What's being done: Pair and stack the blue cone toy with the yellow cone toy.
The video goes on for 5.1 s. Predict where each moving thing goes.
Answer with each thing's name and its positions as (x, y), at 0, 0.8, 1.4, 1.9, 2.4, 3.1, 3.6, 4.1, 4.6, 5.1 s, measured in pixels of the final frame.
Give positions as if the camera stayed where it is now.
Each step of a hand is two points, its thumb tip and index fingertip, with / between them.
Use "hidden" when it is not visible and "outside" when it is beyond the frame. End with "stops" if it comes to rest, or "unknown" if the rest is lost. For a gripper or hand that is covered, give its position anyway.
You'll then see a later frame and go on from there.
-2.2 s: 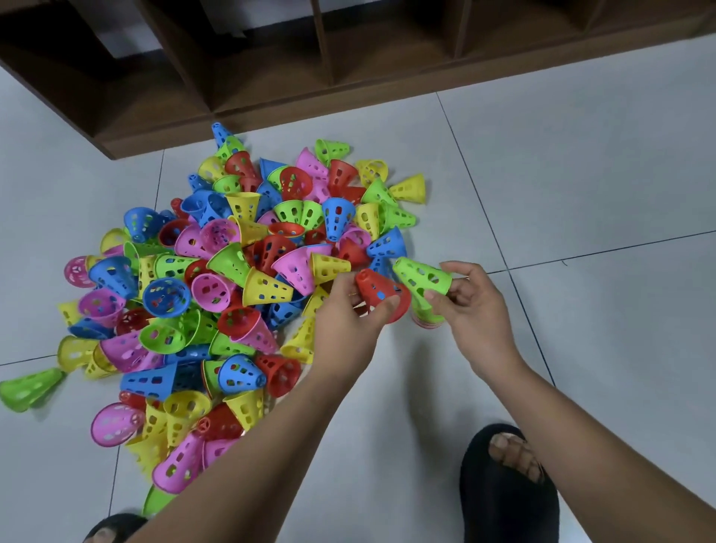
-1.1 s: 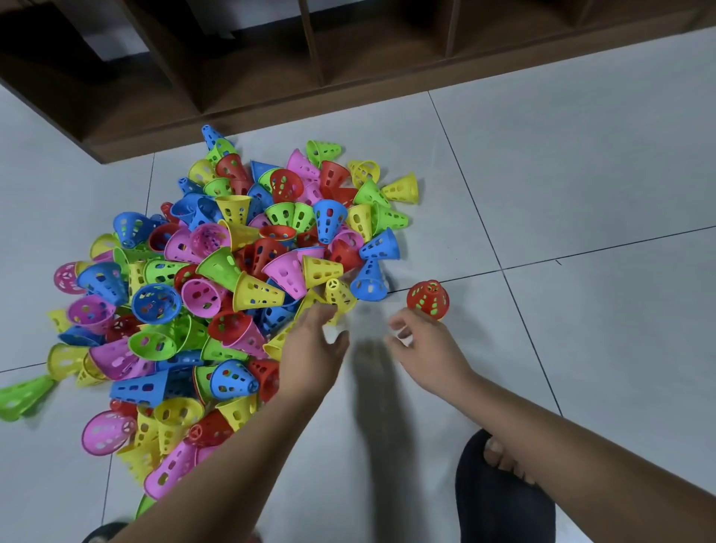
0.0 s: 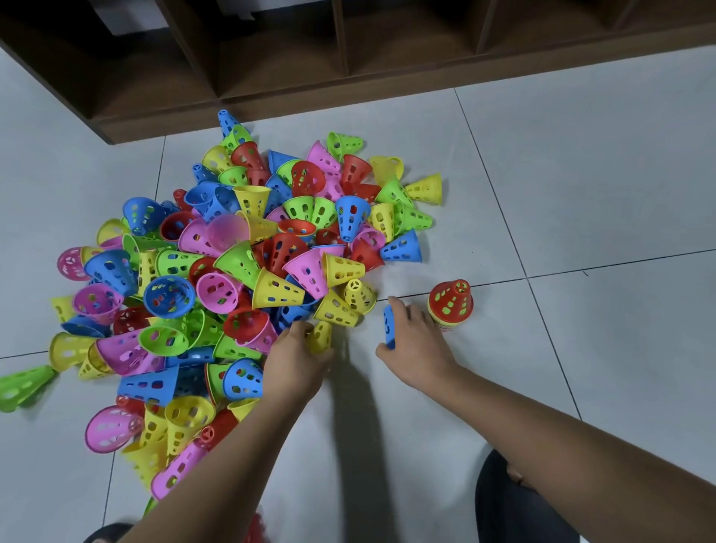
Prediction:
blue cone toy: (389, 326) (468, 283) hidden hidden hidden hidden hidden hidden hidden hidden
yellow cone toy: (320, 336) (413, 267) (454, 298) (452, 300) (452, 300) (452, 300) hidden hidden hidden hidden
yellow cone toy: (359, 294) (359, 294) (359, 294) (355, 293) (365, 316) (416, 297) (458, 297) (452, 300) (465, 301) hidden
yellow cone toy: (336, 309) (336, 309) (336, 309) (349, 314) (350, 339) (364, 419) (396, 421) (406, 347) (461, 259) (457, 300)
yellow cone toy: (341, 269) (341, 269) (341, 269) (341, 269) (341, 269) (341, 269) (341, 269) (341, 269) (341, 269) (356, 288)
left hand: (334, 345)/(314, 328) (425, 264)/(398, 247) (439, 315)/(414, 285) (348, 333)/(349, 300) (342, 351)/(344, 325) (374, 386)/(348, 356) (409, 402)/(374, 390) (415, 335)/(390, 321) (478, 258)/(449, 235) (423, 299)/(400, 279)
right hand: (383, 345)/(395, 302) (447, 293)/(461, 258) (458, 316)/(455, 281) (377, 316)/(356, 288) (372, 328)/(370, 307) (431, 296)/(436, 274) (479, 291)/(486, 268) (463, 327)/(473, 293) (467, 344)/(478, 310) (443, 358)/(449, 354)

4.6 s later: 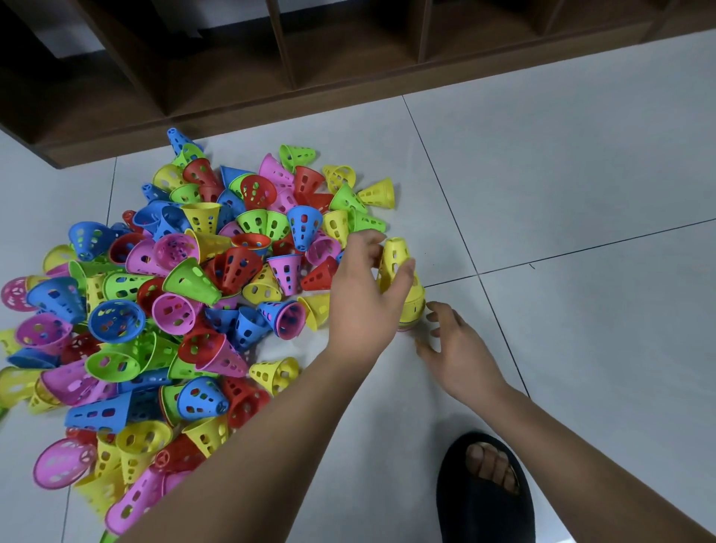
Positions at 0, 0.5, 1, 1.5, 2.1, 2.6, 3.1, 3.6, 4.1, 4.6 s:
yellow cone toy: (394, 263) (399, 302) (399, 302) (399, 302) (399, 302) (399, 302) (399, 302) hidden hidden hidden
yellow cone toy: (315, 309) (310, 311) (305, 312) (315, 352) (334, 367) (381, 298) (421, 279) hidden hidden hidden
yellow cone toy: (275, 375) (275, 375) (283, 369) (296, 388) (299, 394) (332, 322) (370, 267) (407, 301) (379, 303) (379, 303)
blue cone toy with pink cone inside: (284, 318) (284, 318) (284, 318) (284, 318) (284, 318) (284, 318) (284, 318) (284, 318) (293, 328) (290, 343)
left hand: (409, 261)/(381, 240) (366, 304)/(344, 285) (276, 353)/(269, 342) (308, 378)/(303, 379) (313, 388)/(294, 373) (343, 309)/(324, 289) (371, 259)/(350, 239) (403, 288)/(383, 265) (309, 328)/(293, 318) (303, 356)/(285, 330)
right hand: (417, 343)/(427, 309) (395, 359)/(401, 355) (322, 333)/(306, 291) (314, 345)/(331, 343) (328, 391)/(343, 350) (367, 314)/(377, 275) (410, 291)/(422, 260) (397, 326)/(419, 263) (340, 318)/(335, 284) (342, 310)/(325, 275)

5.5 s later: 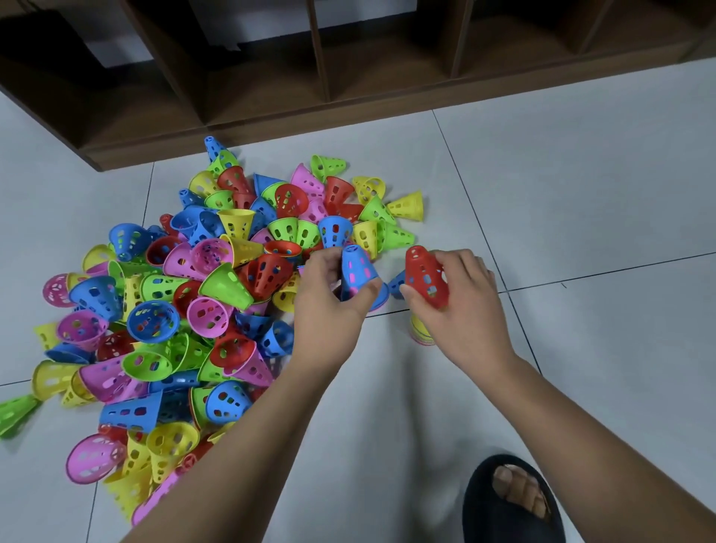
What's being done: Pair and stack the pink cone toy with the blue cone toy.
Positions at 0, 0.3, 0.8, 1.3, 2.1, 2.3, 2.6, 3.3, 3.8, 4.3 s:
blue cone toy with pink cone inside: (361, 277) (406, 266) (437, 308) (385, 310) (385, 310) (385, 310) (385, 310) (385, 310) hidden hidden
red cone toy: (426, 275) (444, 301) hidden hidden hidden hidden hidden hidden hidden hidden
pink cone toy: (315, 281) (315, 281) (315, 281) (319, 272) (338, 303) (346, 284) (356, 248) (388, 272) (379, 312) hidden
blue cone toy: (397, 286) (397, 286) (397, 286) (397, 286) (419, 271) (431, 280) (440, 266) (452, 236) (408, 263) (389, 300)
stack of multicolored cone toys: (422, 333) (422, 333) (436, 322) (386, 320) stops
left hand: (376, 278)/(350, 255) (421, 265)/(390, 242) (442, 305)/(420, 282) (326, 274)/(320, 259) (331, 285)/(331, 272) (336, 270)/(329, 258) (336, 245)/(329, 239) (366, 283)/(359, 274) (360, 306)/(358, 305) (359, 307)/(370, 306)
right hand: (407, 288)/(428, 263) (420, 314)/(436, 285) (461, 346)/(449, 308) (420, 321)/(401, 304) (453, 296)/(436, 267) (467, 306)/(455, 287) (427, 288)/(439, 269) (445, 253)/(454, 244) (397, 287)/(412, 259) (381, 321)/(389, 288)

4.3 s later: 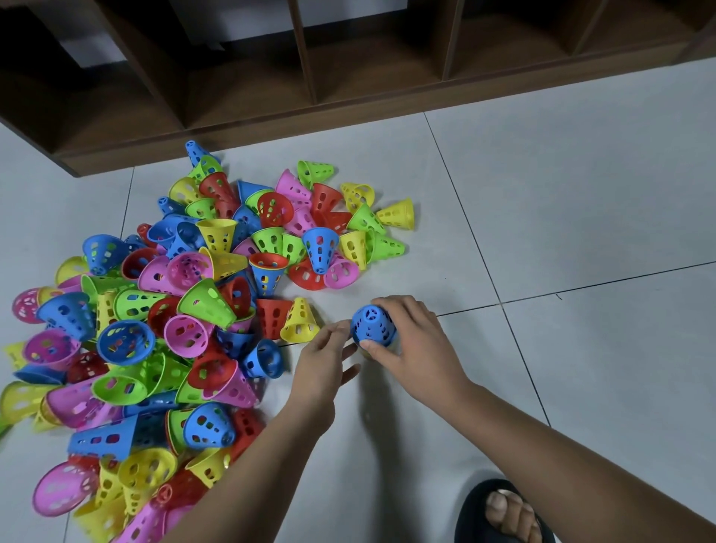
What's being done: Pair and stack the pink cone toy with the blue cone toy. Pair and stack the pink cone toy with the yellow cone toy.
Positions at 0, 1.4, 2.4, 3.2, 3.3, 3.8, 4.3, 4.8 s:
blue cone toy: (373, 325) (501, 280) (414, 371) hidden hidden hidden hidden hidden
stack of multicolored cone toys: (373, 333) (487, 293) (475, 299) stops
left hand: (345, 326)/(356, 324) (416, 330)/(418, 322) outside outside outside outside outside outside
right hand: (367, 342)/(375, 306) (475, 304)/(508, 246) outside outside outside outside outside outside/(171, 510)

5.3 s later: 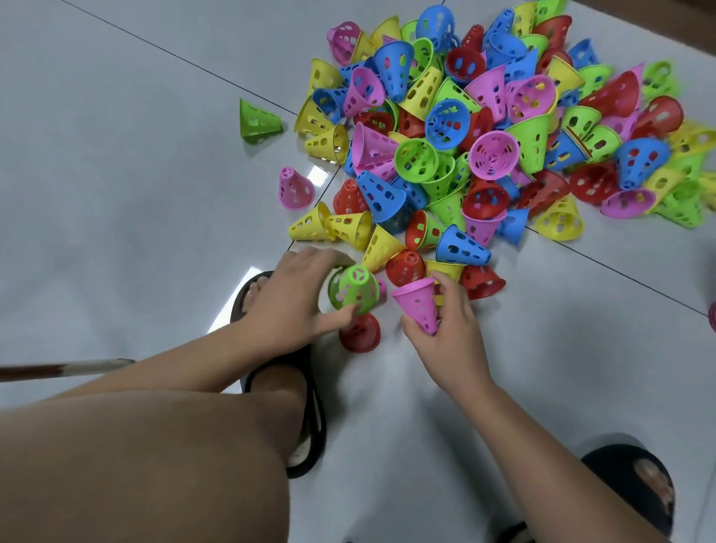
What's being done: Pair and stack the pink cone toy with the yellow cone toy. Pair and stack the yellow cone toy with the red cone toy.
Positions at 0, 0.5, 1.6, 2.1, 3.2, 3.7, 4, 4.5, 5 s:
green cone toy: (355, 289) (361, 327) hidden hidden hidden hidden hidden hidden hidden
pink cone toy: (417, 303) (410, 326) (362, 330) (362, 330) hidden hidden hidden hidden hidden
pink cone toy: (368, 280) (368, 280) (344, 292) (346, 272) hidden hidden hidden hidden hidden
yellow cone toy: (444, 272) (444, 272) (432, 305) (425, 262) (363, 329) (378, 301) (379, 299) (379, 299) hidden
blue cone toy: (462, 247) (462, 247) (462, 247) (462, 247) (462, 247) (462, 247) (462, 245) (450, 241) (378, 290)
yellow cone toy: (311, 225) (311, 225) (311, 225) (311, 225) (311, 225) (311, 225) (311, 225) (313, 224) (320, 236)
left hand: (355, 307)/(349, 268) (369, 343)/(366, 305) (338, 305)/(346, 270) (351, 295)/(347, 246) (363, 359)/(358, 306) (379, 320)/(371, 275) (350, 276)/(340, 244) (322, 244)/(314, 205) (330, 256)/(318, 225)
right hand: (408, 317)/(433, 272) (404, 346)/(408, 284) (439, 294)/(435, 282) (453, 254)/(446, 256) (400, 325)/(395, 324) (467, 278)/(495, 254) (451, 264)/(475, 242) (442, 258)/(455, 240) (371, 310)/(379, 283)

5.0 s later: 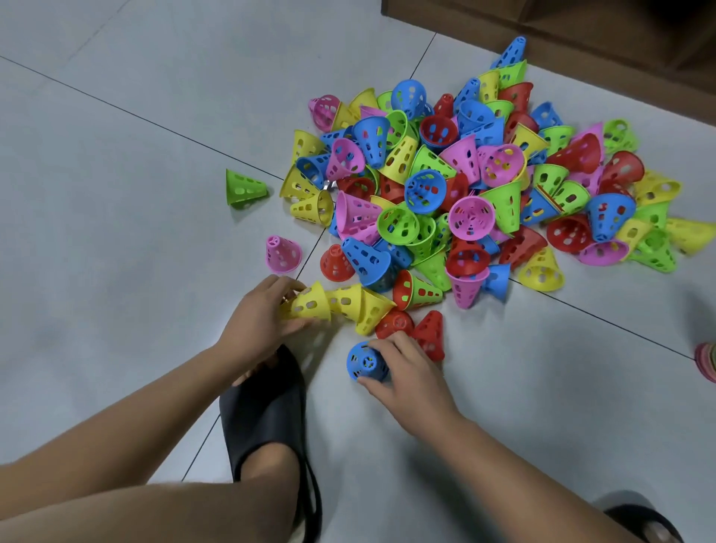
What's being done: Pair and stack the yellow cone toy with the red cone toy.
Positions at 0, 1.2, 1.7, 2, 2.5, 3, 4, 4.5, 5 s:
yellow cone toy: (308, 303) (371, 341) (365, 338) (365, 338) hidden hidden hidden hidden hidden
yellow cone toy: (346, 301) (346, 301) (339, 323) (327, 314) (318, 311) (319, 310) (357, 323) hidden hidden
red cone toy: (428, 335) (420, 341) (404, 342) (400, 329) (355, 342) (356, 324) hidden hidden hidden
red cone toy: (394, 325) (394, 325) (394, 325) (394, 325) (394, 325) (394, 325) (399, 307) (354, 328) (356, 325)
pink cone toy: (282, 253) (282, 253) (282, 253) (282, 253) (282, 253) (282, 253) (282, 253) (282, 253) (282, 269)
left hand: (318, 323)/(305, 292) (374, 364)/(373, 322) (341, 349)/(356, 308) (339, 337)/(328, 290) (331, 328)/(320, 289) (322, 331)/(323, 275) (360, 341)/(363, 302) (298, 305)/(302, 279) (284, 278)/(287, 253)
right hand: (361, 379)/(369, 349) (421, 326)/(446, 323) (400, 326)/(407, 329) (392, 317)/(410, 308) (340, 349)/(351, 322) (350, 338)/(358, 308) (407, 306)/(419, 291) (355, 328)/(360, 312) (375, 295)/(370, 286)

